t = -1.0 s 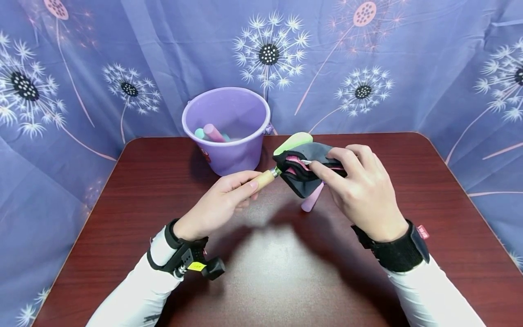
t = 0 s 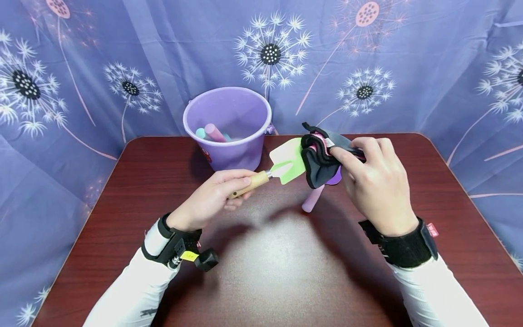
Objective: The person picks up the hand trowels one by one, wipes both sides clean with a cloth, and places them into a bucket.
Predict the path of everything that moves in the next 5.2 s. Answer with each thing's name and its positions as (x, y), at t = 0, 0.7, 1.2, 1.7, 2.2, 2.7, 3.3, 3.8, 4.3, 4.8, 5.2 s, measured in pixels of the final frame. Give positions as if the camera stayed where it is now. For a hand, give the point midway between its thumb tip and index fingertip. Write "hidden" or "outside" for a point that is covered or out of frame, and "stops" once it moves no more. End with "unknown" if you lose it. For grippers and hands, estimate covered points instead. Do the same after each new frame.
green trowel with wooden handle: (271, 173) (265, 168) (264, 166) (264, 164) (263, 160) (262, 160) (267, 167) (272, 174) (276, 180) stops
folded gray and pink cloth: (326, 157) (313, 159) (301, 165) (293, 171) (288, 176) (305, 168) (321, 162) (323, 163) (314, 168) (300, 178) (297, 179)
left hand: (260, 182) (255, 178) (253, 179) (255, 178) (254, 172) (254, 172) (258, 178) (261, 183) (268, 186) stops
right hand: (345, 152) (332, 159) (321, 166) (313, 171) (303, 177) (319, 166) (339, 157) (342, 161) (334, 167) (318, 175) (314, 178)

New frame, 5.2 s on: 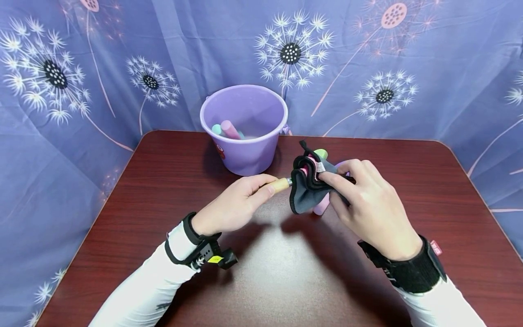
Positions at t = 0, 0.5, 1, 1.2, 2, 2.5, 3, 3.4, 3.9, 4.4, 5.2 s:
green trowel with wooden handle: (289, 182) (283, 182) (292, 183) (293, 183) (291, 181) (288, 174) (282, 166) (278, 157) (251, 124) (244, 119) hidden
folded gray and pink cloth: (314, 181) (311, 184) (322, 175) (330, 171) (342, 161) (333, 165) (313, 180) (310, 191) (312, 191) (314, 189) (317, 189)
left hand: (284, 188) (281, 186) (284, 188) (284, 188) (281, 188) (275, 184) (273, 177) (267, 167) (245, 135) (233, 126) (246, 125)
right hand: (332, 181) (327, 180) (340, 170) (347, 167) (362, 157) (353, 162) (328, 178) (325, 189) (331, 188) (334, 187) (338, 186)

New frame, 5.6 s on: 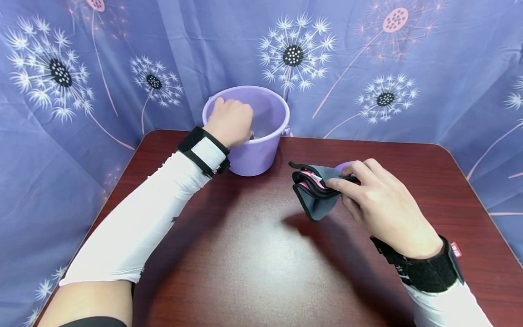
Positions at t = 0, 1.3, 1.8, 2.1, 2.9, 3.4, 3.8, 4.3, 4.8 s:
folded gray and pink cloth: (319, 189) (347, 148) (356, 145) (356, 145) (356, 146) (355, 146) (351, 147) (341, 151) (320, 166)
purple trowel with pink handle: (343, 166) (343, 166) (343, 166) (343, 166) (337, 183) (329, 177) (318, 168) (302, 159) (293, 167)
left hand: (251, 130) (293, 167) (314, 185) (327, 193) (327, 196) (316, 185) (303, 179) (284, 171) (277, 174)
right hand: (339, 187) (369, 155) (378, 155) (378, 155) (376, 156) (376, 156) (375, 157) (368, 158) (348, 166)

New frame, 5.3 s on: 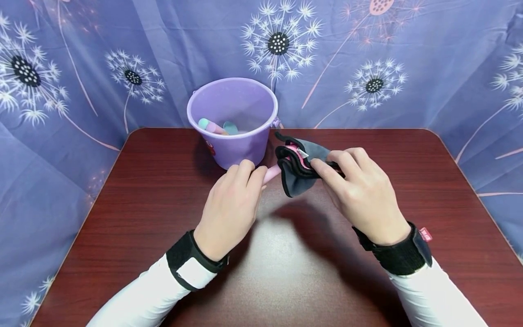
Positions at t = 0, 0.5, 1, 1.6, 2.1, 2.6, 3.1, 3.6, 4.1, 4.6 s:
folded gray and pink cloth: (302, 165) (313, 158) (325, 147) (341, 139) (322, 148) (310, 156) (307, 158) (310, 157) (324, 144) (333, 137)
right hand: (325, 163) (336, 156) (351, 149) (363, 144) (345, 153) (333, 157) (329, 159) (331, 159) (348, 148) (357, 141)

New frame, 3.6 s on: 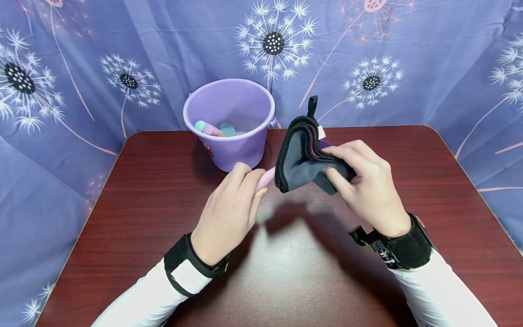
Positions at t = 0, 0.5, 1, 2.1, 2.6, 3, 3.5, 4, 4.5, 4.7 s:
folded gray and pink cloth: (306, 157) (320, 144) (329, 136) (306, 151) (299, 159) (299, 160) (299, 161) (313, 150) (322, 144) (324, 144)
purple trowel with pink handle: (272, 174) (280, 168) (277, 167) (272, 167) (263, 175) (261, 178) (263, 175) (273, 163) (274, 167) (275, 169)
right hand: (328, 159) (345, 147) (353, 140) (331, 159) (322, 166) (318, 167) (319, 165) (338, 153) (347, 148) (348, 147)

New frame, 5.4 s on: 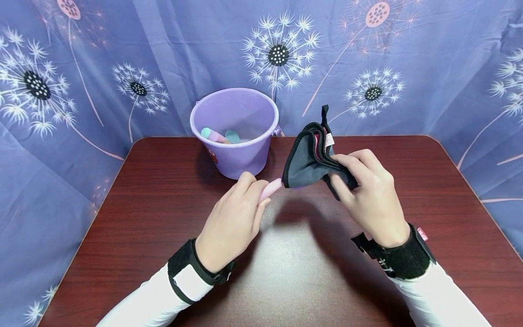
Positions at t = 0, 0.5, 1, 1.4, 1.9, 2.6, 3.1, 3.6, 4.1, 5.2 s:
folded gray and pink cloth: (315, 159) (305, 163) (306, 164) (306, 163) (311, 154) (324, 148) (315, 159) (299, 178) (296, 189) (304, 186)
purple trowel with pink handle: (279, 183) (280, 190) (286, 186) (288, 185) (284, 183) (280, 174) (277, 173) (274, 175) (276, 168) (273, 186)
left hand: (272, 195) (273, 195) (271, 199) (272, 200) (275, 195) (267, 188) (265, 187) (265, 186) (266, 183) (274, 194)
right hand: (336, 165) (327, 170) (323, 171) (324, 170) (338, 158) (351, 152) (340, 160) (319, 178) (316, 189) (326, 176)

